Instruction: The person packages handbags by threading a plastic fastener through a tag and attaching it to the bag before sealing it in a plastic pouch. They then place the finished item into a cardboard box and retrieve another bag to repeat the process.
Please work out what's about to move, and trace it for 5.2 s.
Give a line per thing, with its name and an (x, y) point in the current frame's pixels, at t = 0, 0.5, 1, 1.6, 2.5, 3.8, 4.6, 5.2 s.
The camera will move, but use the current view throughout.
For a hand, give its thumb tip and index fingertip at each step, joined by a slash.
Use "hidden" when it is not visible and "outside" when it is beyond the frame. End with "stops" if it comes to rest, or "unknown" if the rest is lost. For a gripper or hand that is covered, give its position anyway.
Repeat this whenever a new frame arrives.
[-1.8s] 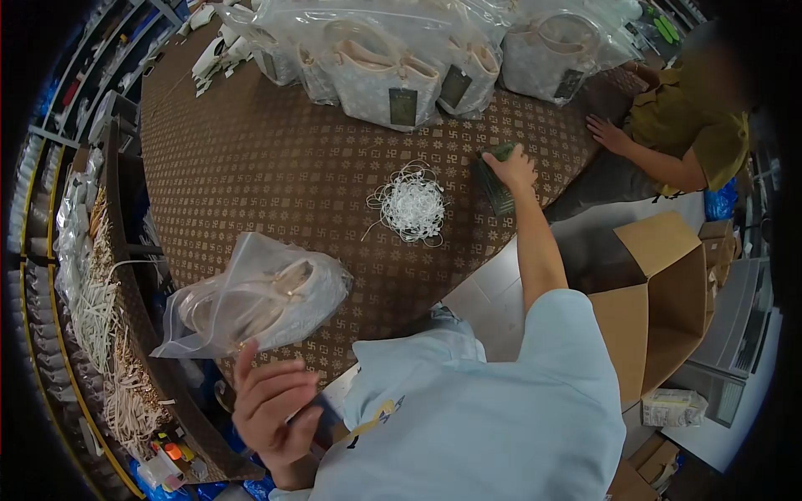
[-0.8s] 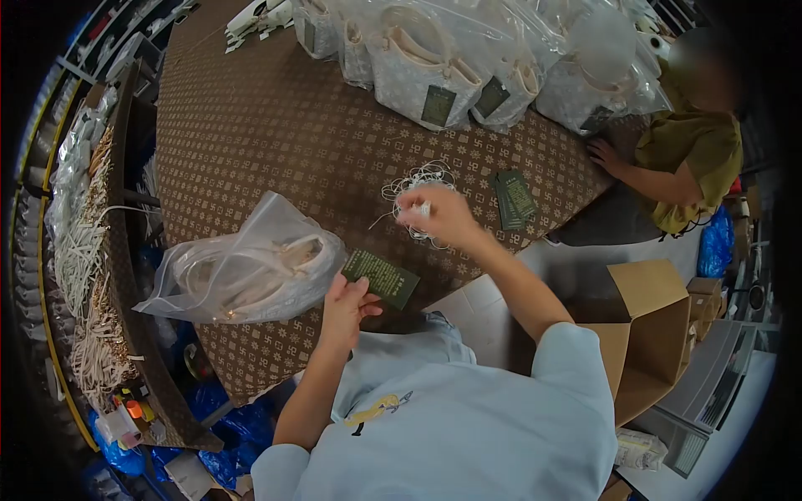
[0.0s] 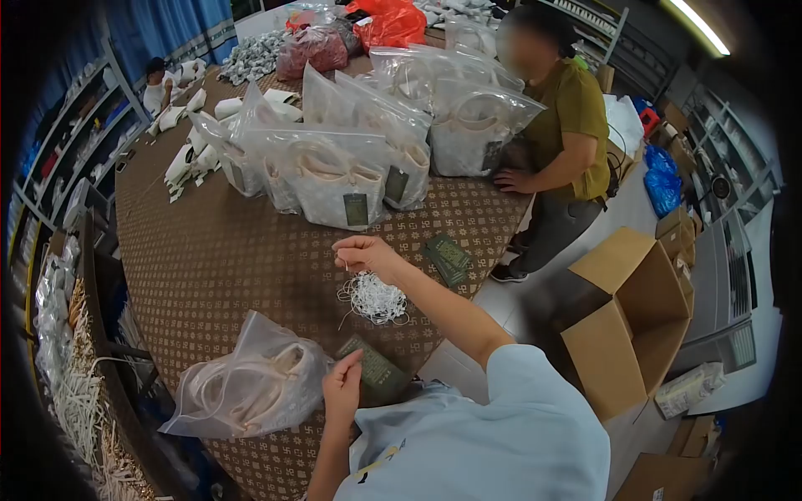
dark green hang tag: (372, 368) (365, 381) (346, 415) (331, 411) (328, 414) (334, 423) (323, 445) hidden
thin white plastic tag fastener: (338, 263) (323, 353) (327, 367) (332, 386) (332, 408) (316, 402) (307, 420) (239, 410)
left hand: (357, 366)/(359, 354) (337, 358)/(339, 346) (328, 392)/(335, 388) (313, 410)/(300, 385) (329, 420)/(316, 389) (329, 419)/(314, 397) (305, 427)/(298, 419) (261, 411)/(255, 403)
right hand: (340, 255)/(335, 250) (333, 356)/(323, 348) (338, 401)/(318, 392) (339, 384)/(338, 380) (339, 410)/(337, 405) (319, 396)/(319, 391) (311, 422)/(309, 412) (233, 426)/(238, 420)

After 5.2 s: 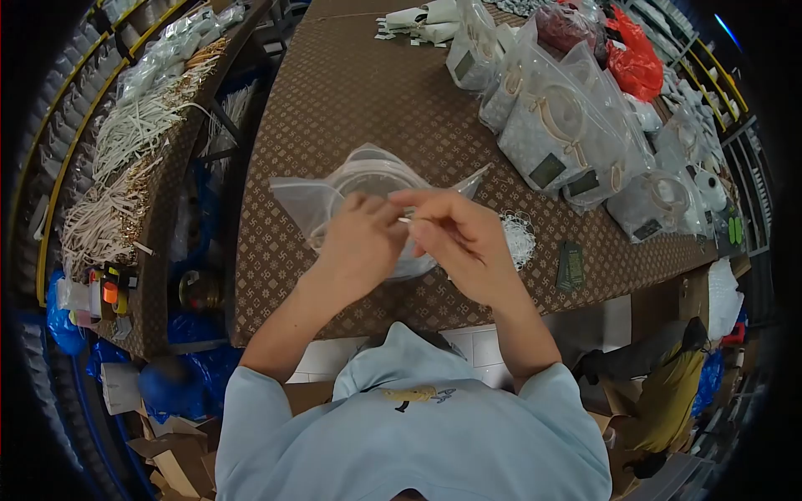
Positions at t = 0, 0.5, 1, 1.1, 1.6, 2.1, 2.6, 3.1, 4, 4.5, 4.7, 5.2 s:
white handbag in clear zip pouch: (373, 207) (385, 221) (399, 217) (397, 217) (389, 215) (392, 211) (402, 206) (400, 197) stops
dark green hang tag: hidden hidden hidden hidden (451, 268) hidden hidden hidden (446, 240) (425, 242) stops
thin white plastic tag fastener: (406, 218) (419, 216) (442, 228) (442, 229) (439, 223) (436, 217) (433, 211) (414, 227) (455, 234) (429, 253) stops
left hand: (403, 239)/(402, 229) (424, 216)/(432, 210) (437, 242)/(448, 233) (437, 233)/(441, 228) (423, 225)/(432, 214) (424, 220)/(424, 214) (408, 218)/(406, 203) (410, 230)/(405, 216) (452, 236)/(458, 246) (427, 262)/(421, 255) stops
right hand: (428, 222)/(424, 223) (428, 221)/(433, 215) (450, 237)/(455, 233) (453, 234)/(458, 232) (441, 221)/(442, 215) (436, 226)/(433, 217) (456, 235)/(456, 214) (426, 238)/(427, 231) (461, 232)/(460, 232) (444, 255)/(441, 246) stops

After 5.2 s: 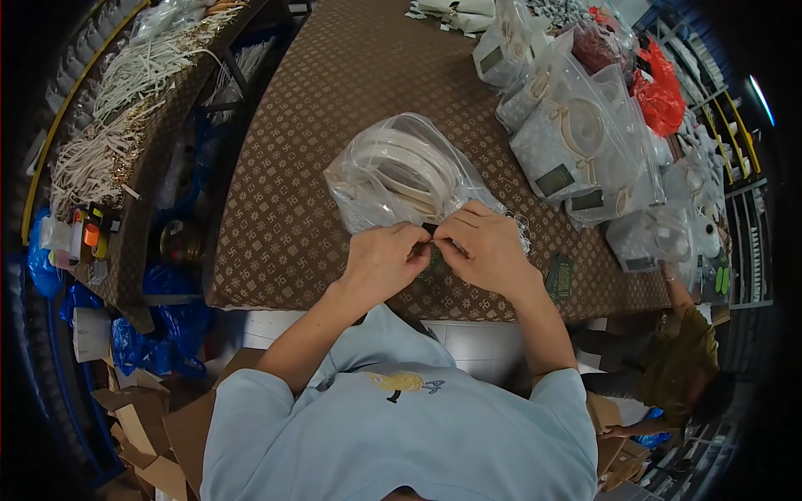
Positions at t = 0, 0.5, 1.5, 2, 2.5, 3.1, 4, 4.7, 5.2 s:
white handbag in clear zip pouch: (401, 178) (401, 178) (403, 190) (415, 201) (444, 202) (421, 201) (447, 206) (641, 243) hidden
dark green hang tag: (430, 232) (438, 256) (444, 248) (447, 244) (456, 246) (434, 242) (438, 254) (611, 250) hidden
left hand: (425, 248)/(421, 240) (426, 245)/(426, 236) (365, 234)/(376, 219) (296, 164)/(293, 149) (497, 193)/(507, 162) (460, 165)/(454, 158) (376, 193)/(368, 152) (240, 268)/(239, 261) (293, 443)/(293, 449)
right hand: (447, 243)/(446, 236) (454, 244)/(452, 232) (506, 200)/(519, 156) (541, 181)/(543, 175) (528, 191)/(537, 183) (533, 190)/(542, 188) (444, 237)/(461, 211) (634, 246)/(635, 247) (338, 277)/(335, 243)

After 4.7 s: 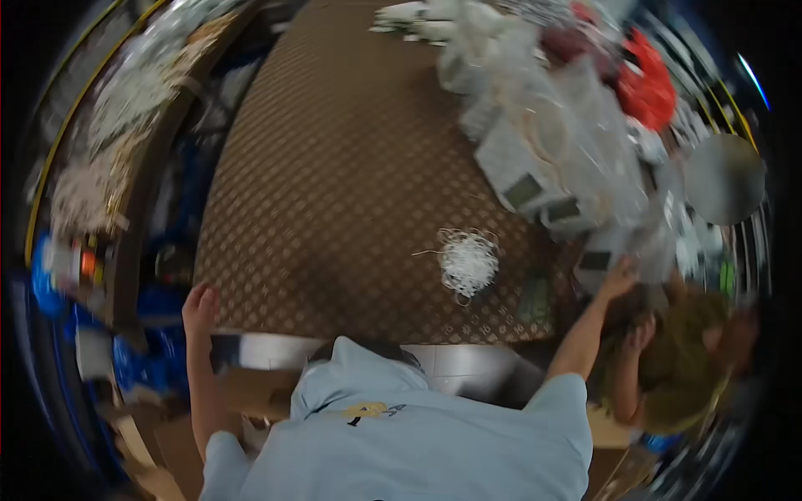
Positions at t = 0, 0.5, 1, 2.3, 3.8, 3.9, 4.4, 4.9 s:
white handbag in clear zip pouch: (623, 254) hidden hidden (648, 181) stops
white handbag in clear zip pouch: hidden hidden hidden (232, 258) (323, 219) (313, 230) (297, 277) (261, 277)
white handbag in clear zip pouch: hidden hidden hidden (188, 348) (277, 127) stops
left hand: (204, 298)/(204, 292) (278, 458)/(279, 463) (278, 411)/(263, 412) (149, 332)/(132, 301) (313, 203)/(323, 201) (319, 197)/(334, 214) (297, 219)/(315, 246) (277, 242)/(296, 251)
right hand: (620, 255)/(623, 255) (292, 305)/(287, 273) (269, 318)/(265, 294) (278, 280)/(262, 252) (352, 187)/(366, 174) (348, 200)/(362, 196) (316, 246)/(325, 236) (291, 236)/(309, 232)

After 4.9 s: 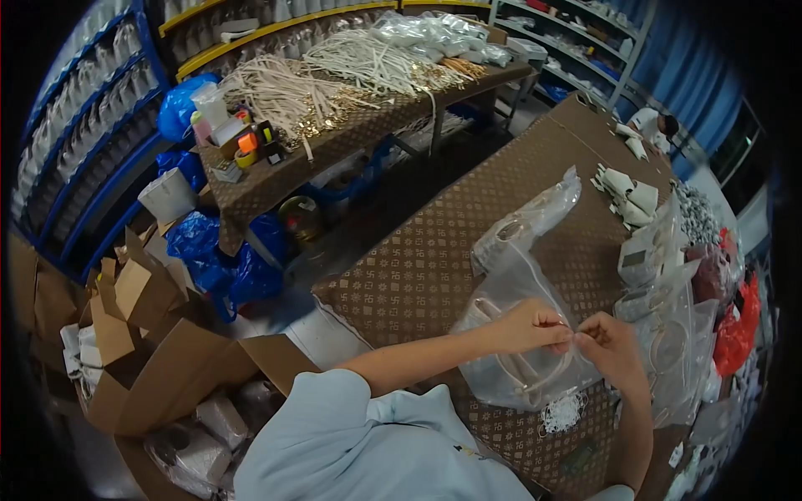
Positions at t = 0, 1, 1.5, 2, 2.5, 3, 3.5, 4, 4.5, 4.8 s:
white handbag in clear zip pouch: (520, 341) (542, 320) (528, 328) (542, 330) (522, 348) stops
dark green hang tag: hidden hidden hidden (622, 450) (591, 449) (600, 447) (599, 447) (542, 421) (538, 424) (536, 425)
left hand: (568, 334)/(564, 345) (510, 358)/(513, 351) (551, 358)/(547, 347) (558, 361)/(560, 357) (544, 366)/(547, 349) (551, 409)/(564, 402) (543, 448)/(546, 447) (533, 409)/(535, 402) (505, 410)/(512, 400) (505, 416)/(529, 398)
right hand: (579, 337)/(586, 341) (594, 326)/(599, 309) (578, 319)/(587, 301) (610, 392)/(622, 385) (574, 454)/(586, 463) (588, 448)/(590, 458) (585, 451)/(592, 458) (536, 417)/(547, 404) (565, 378)/(571, 367) (644, 364)/(636, 364)

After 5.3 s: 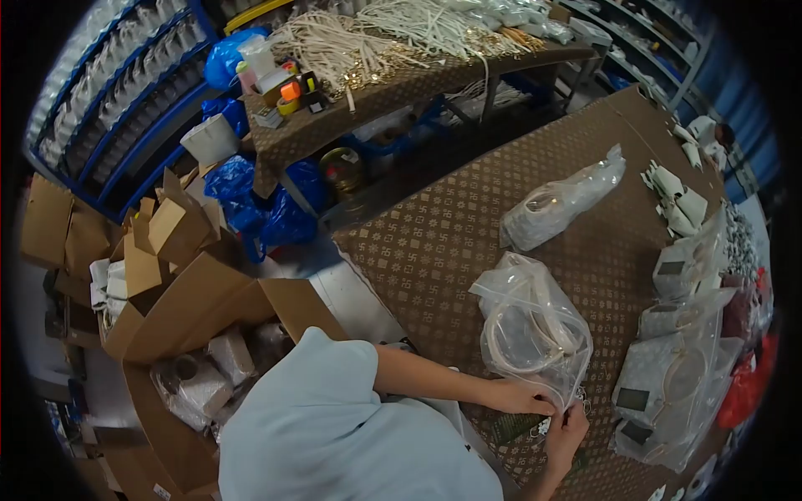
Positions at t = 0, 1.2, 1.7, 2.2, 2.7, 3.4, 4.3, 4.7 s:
white handbag in clear zip pouch: (533, 328) (533, 328) (533, 328) (533, 328) (533, 328) (530, 323) (529, 308) (535, 310)
dark green hang tag: (514, 426) (603, 415) (585, 415) (557, 426) hidden hidden (541, 379) hidden
thin white plastic tag fastener: hidden (595, 403) (603, 408) (578, 421) (578, 418) (507, 373) hidden hidden
left hand: (551, 411)/(546, 411) (577, 406)/(594, 392) (569, 408)/(604, 399) (553, 405)/(581, 415) (563, 411)/(585, 405) (474, 368)/(490, 350) (537, 339)/(546, 332) (534, 337)/(541, 335)
right hand: (561, 406)/(562, 401) (594, 408)/(597, 408) (593, 406)/(596, 406) (571, 418)/(578, 423) (568, 413)/(579, 409) (534, 377)/(540, 375) (548, 350)/(547, 342) (556, 359)/(556, 351)

